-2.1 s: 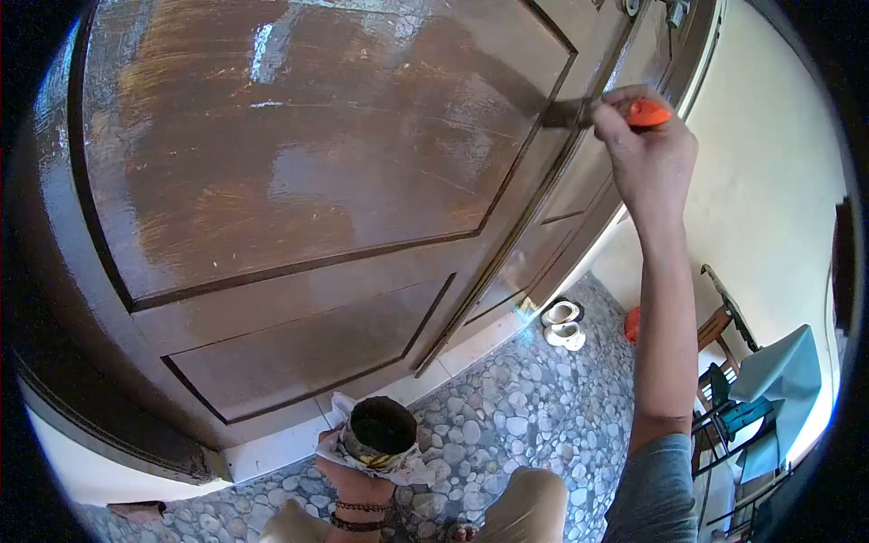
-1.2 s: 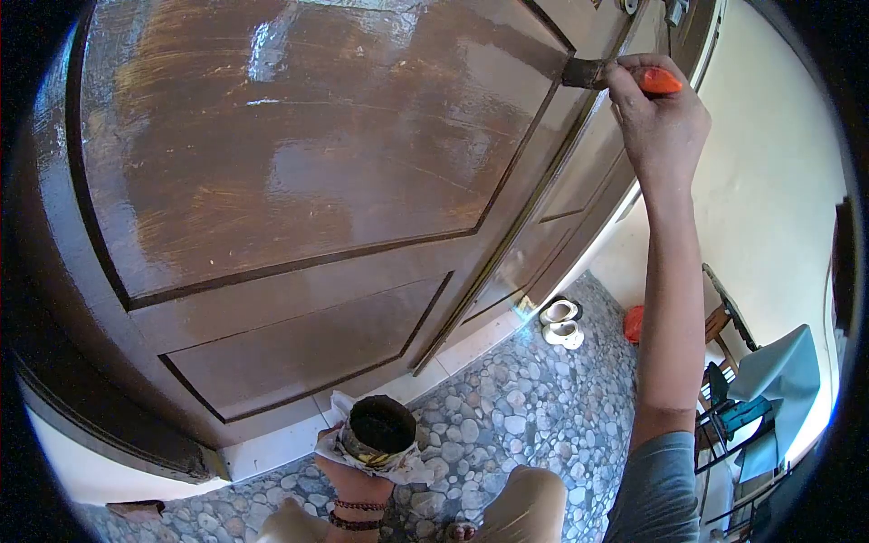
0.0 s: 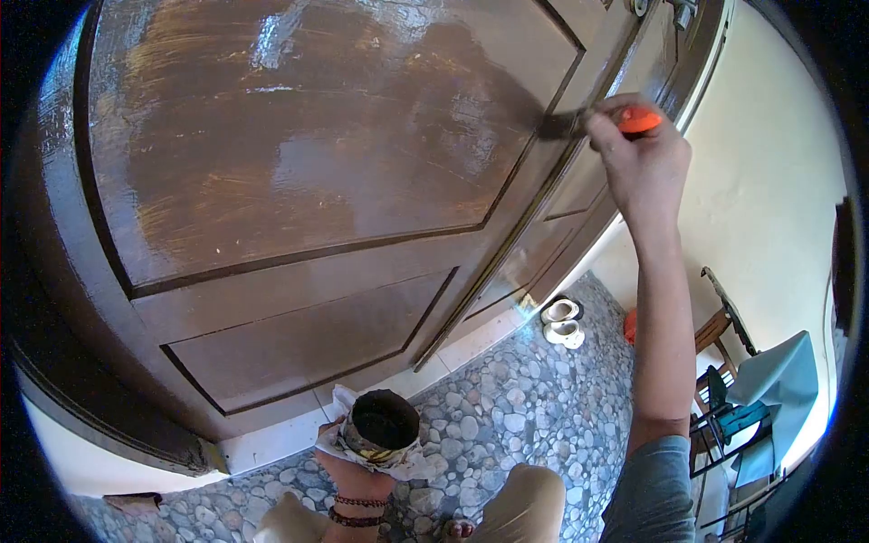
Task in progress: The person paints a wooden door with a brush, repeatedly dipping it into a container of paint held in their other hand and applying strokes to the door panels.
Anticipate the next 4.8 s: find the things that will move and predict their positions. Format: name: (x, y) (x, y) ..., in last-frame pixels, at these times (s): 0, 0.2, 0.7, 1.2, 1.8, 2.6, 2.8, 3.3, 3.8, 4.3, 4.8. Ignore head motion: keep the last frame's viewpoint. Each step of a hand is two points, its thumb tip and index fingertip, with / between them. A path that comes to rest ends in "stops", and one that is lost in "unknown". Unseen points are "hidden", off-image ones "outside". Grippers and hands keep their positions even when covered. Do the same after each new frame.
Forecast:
paintbrush with orange handle: (589, 124) (577, 140) (554, 170) (562, 171) (504, 238) (505, 374) (516, 372) (526, 366) (526, 363) (509, 367) (495, 364)
paint can wrapped in white paper: (380, 430) (378, 429) (380, 429) (382, 430) (380, 431) (363, 436) (388, 429) (397, 424) (407, 419) (386, 421) (326, 435)
left hand: (321, 424)/(350, 406) (329, 423)/(353, 411) (333, 422)/(356, 407) (320, 425)/(344, 409) (328, 421)/(359, 405) (320, 430)/(369, 409) (348, 417)/(396, 403) (366, 410)/(405, 399) (384, 403)/(419, 397) (337, 408)/(385, 397) (261, 426)/(289, 406)
right hand: (594, 117)/(603, 115) (585, 135)/(594, 129) (561, 164)/(573, 155) (565, 179)/(578, 167) (495, 256)/(498, 245) (515, 372)/(514, 368) (525, 371)/(524, 367) (537, 364)/(536, 362) (536, 361)/(535, 360) (526, 365)/(525, 362) (514, 365)/(518, 357)

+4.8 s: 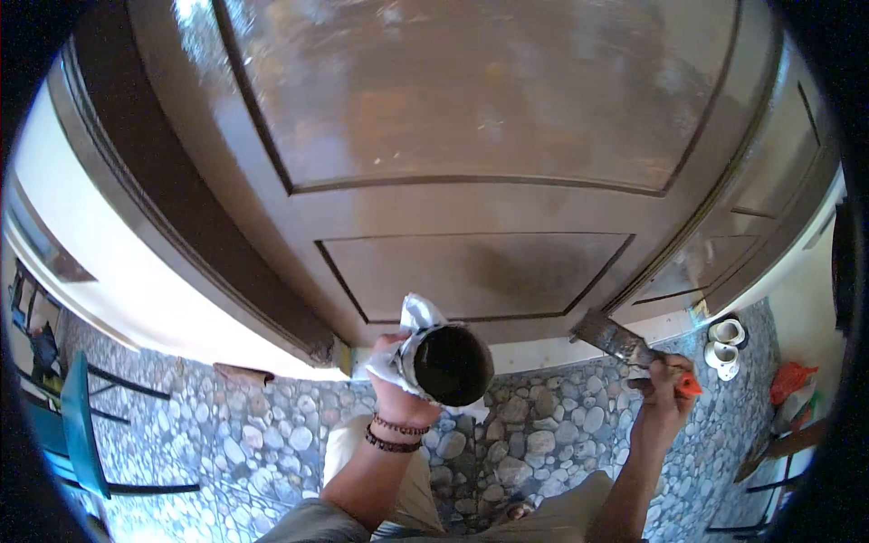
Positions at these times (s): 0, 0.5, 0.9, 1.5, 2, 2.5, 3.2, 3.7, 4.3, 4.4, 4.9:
paintbrush with orange handle: (638, 354) (542, 403) (604, 387) (651, 364) (589, 398) (541, 404) (537, 396) (545, 387) (549, 371) (559, 362) (528, 383)
paint can wrapped in white paper: (441, 364) (432, 370) (464, 371) (487, 375) (482, 377) (480, 390) (485, 369) (480, 363) (480, 366) (482, 365) (478, 359)
left hand: (383, 334)/(418, 325) (382, 337)/(408, 329) (413, 347)/(445, 333) (443, 349)/(472, 339) (438, 344)/(460, 339) (426, 344)/(470, 334) (435, 339)/(461, 333) (426, 339)/(455, 331) (433, 340)/(460, 331) stops
right hand: (656, 364)/(663, 357) (566, 435)/(624, 405) (645, 405)/(671, 372) (680, 366)/(695, 346) (616, 409)/(658, 383) (524, 416)/(554, 390) (531, 418)/(540, 404) (540, 410)/(555, 393) (566, 371)/(576, 352) (584, 363)/(595, 343) (531, 415)/(527, 396)

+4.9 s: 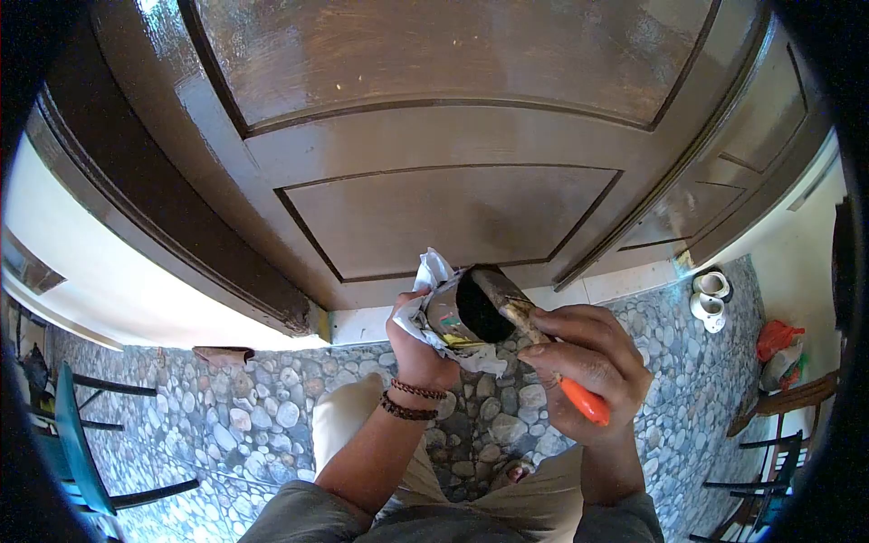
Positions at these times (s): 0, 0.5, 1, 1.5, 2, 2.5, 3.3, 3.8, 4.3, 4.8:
paintbrush with orange handle: (532, 330) (542, 336) (568, 325) (575, 323) (553, 312) (575, 277) (564, 205) (324, 144) (354, 136) (296, 145)
paint can wrapped in white paper: (467, 310) (464, 309) (461, 310) (461, 309) (466, 312) (461, 304) (358, 307) (311, 302) (306, 296) (297, 292)
left hand: (411, 289)/(447, 276) (401, 293)/(427, 278) (400, 292)/(419, 281) (400, 294)/(421, 281) (408, 290)/(428, 281) (410, 294)/(441, 279) (315, 299)/(347, 273) (269, 300)/(293, 274) (264, 296)/(288, 271) (259, 295)/(284, 269)
right hand: (538, 368)/(535, 346) (542, 363)/(546, 344) (556, 342)/(591, 317) (565, 339)/(608, 319) (578, 297)/(588, 296) (622, 267)/(621, 263) (610, 234)/(611, 217) (342, 182)/(371, 157) (372, 173)/(399, 157) (307, 185)/(330, 168)

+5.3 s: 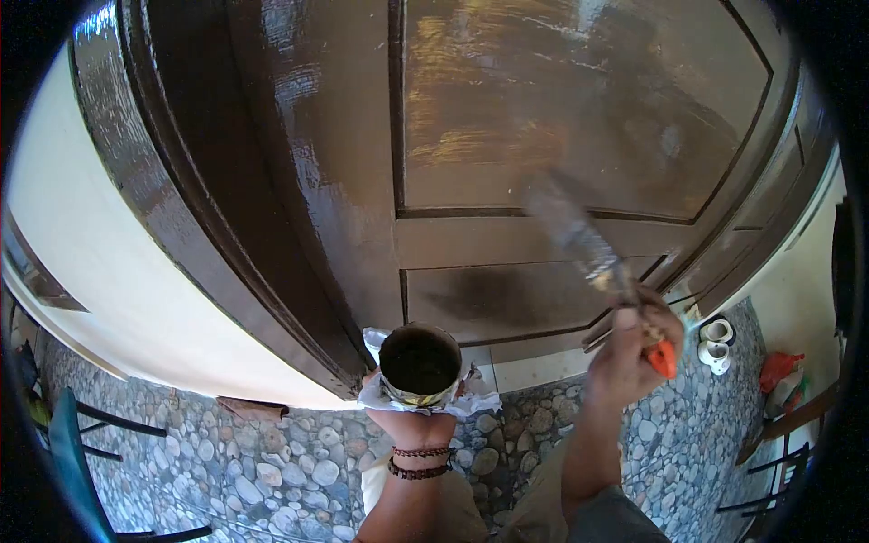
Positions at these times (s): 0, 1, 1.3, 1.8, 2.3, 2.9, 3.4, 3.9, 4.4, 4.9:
paintbrush with orange handle: (604, 269) (580, 284) (583, 278) (575, 270) (570, 263) (617, 239) (645, 260) (727, 259) (726, 250) (735, 250)
paint can wrapped in white paper: (420, 368) (417, 363) (416, 364) (419, 361) (418, 356) (420, 356) (430, 360) (441, 362) (466, 359) (481, 360)
left hand: (365, 368)/(404, 339) (370, 370)/(403, 342) (375, 369)/(403, 339) (376, 364)/(409, 337) (379, 358)/(410, 333) (381, 360)/(412, 336) (394, 359)/(427, 337) (407, 359)/(446, 341) (432, 355)/(474, 339) (452, 355)/(487, 340)
right hand: (623, 312)/(646, 307) (573, 323)/(602, 322) (574, 312)/(604, 312) (569, 307)/(597, 310) (562, 299)/(589, 299) (626, 268)/(646, 261) (658, 291)/(675, 282) (732, 278)/(741, 277) (731, 266)/(737, 265) (738, 268)/(742, 266)

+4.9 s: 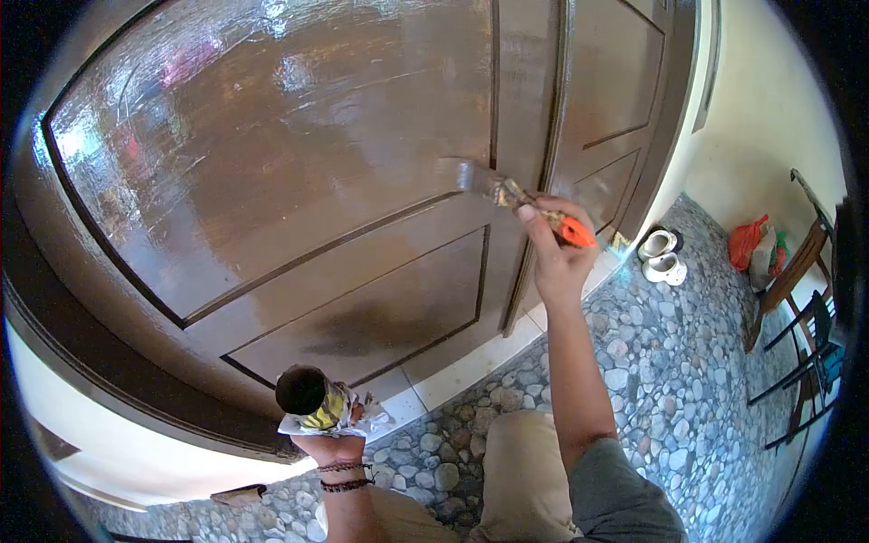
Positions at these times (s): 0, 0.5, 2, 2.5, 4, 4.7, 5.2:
paintbrush with orange handle: (513, 197) (524, 201) (498, 212) (464, 244) (234, 362) (519, 198) (494, 204)
paint can wrapped in white paper: (312, 399) (312, 400) (295, 405) (295, 404) (284, 407) (292, 409) (291, 408)
left hand: (287, 402)/(310, 383) (287, 404)/(309, 383) (275, 403)/(298, 385) (273, 406)/(296, 385) (263, 413)/(282, 383) (271, 409)/(293, 390) (272, 410)/(296, 390)
right hand: (525, 214)/(538, 207) (538, 216)/(550, 210) (490, 227)/(498, 216) (457, 268)/(462, 267) (248, 386)/(234, 382) (519, 212)/(532, 210) (493, 219)/(502, 213)

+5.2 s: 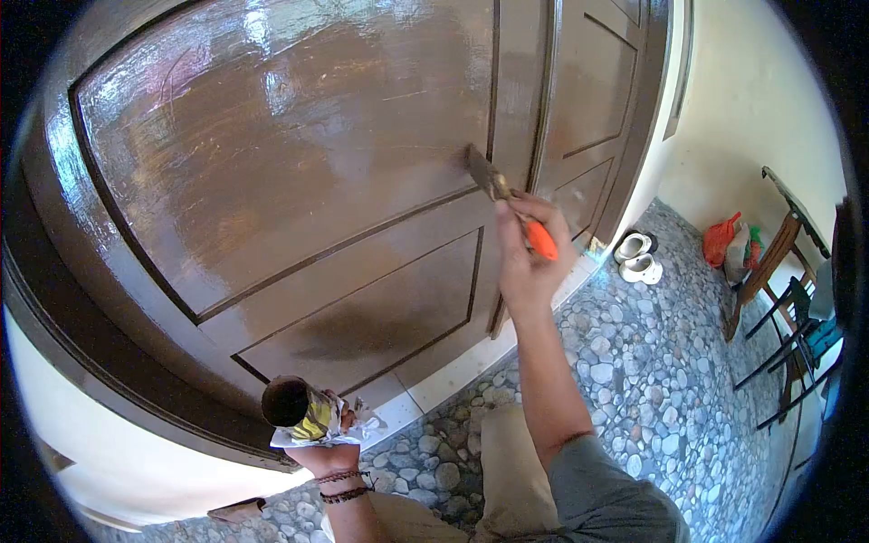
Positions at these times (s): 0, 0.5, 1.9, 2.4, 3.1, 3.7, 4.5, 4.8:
paintbrush with orange handle: (506, 197) (517, 199) (340, 279) (342, 279) (367, 269) (264, 321) (233, 334) (218, 313)
paint can wrapped in white paper: (300, 410) (300, 409) (265, 424) (272, 422) (276, 418) (270, 421) stops
left hand: (279, 414)/(305, 391) (276, 413)/(303, 392) (246, 434)/(262, 409) (250, 432)/(266, 408) (254, 429)/(268, 406) (249, 434)/(260, 407) stops
right hand: (506, 210)/(514, 205) (513, 214)/(522, 207) (335, 302)/(340, 292) (346, 301)/(358, 299) (365, 292)/(379, 289) (258, 344)/(258, 344) (246, 355)/(259, 347) (231, 328)/(238, 317)

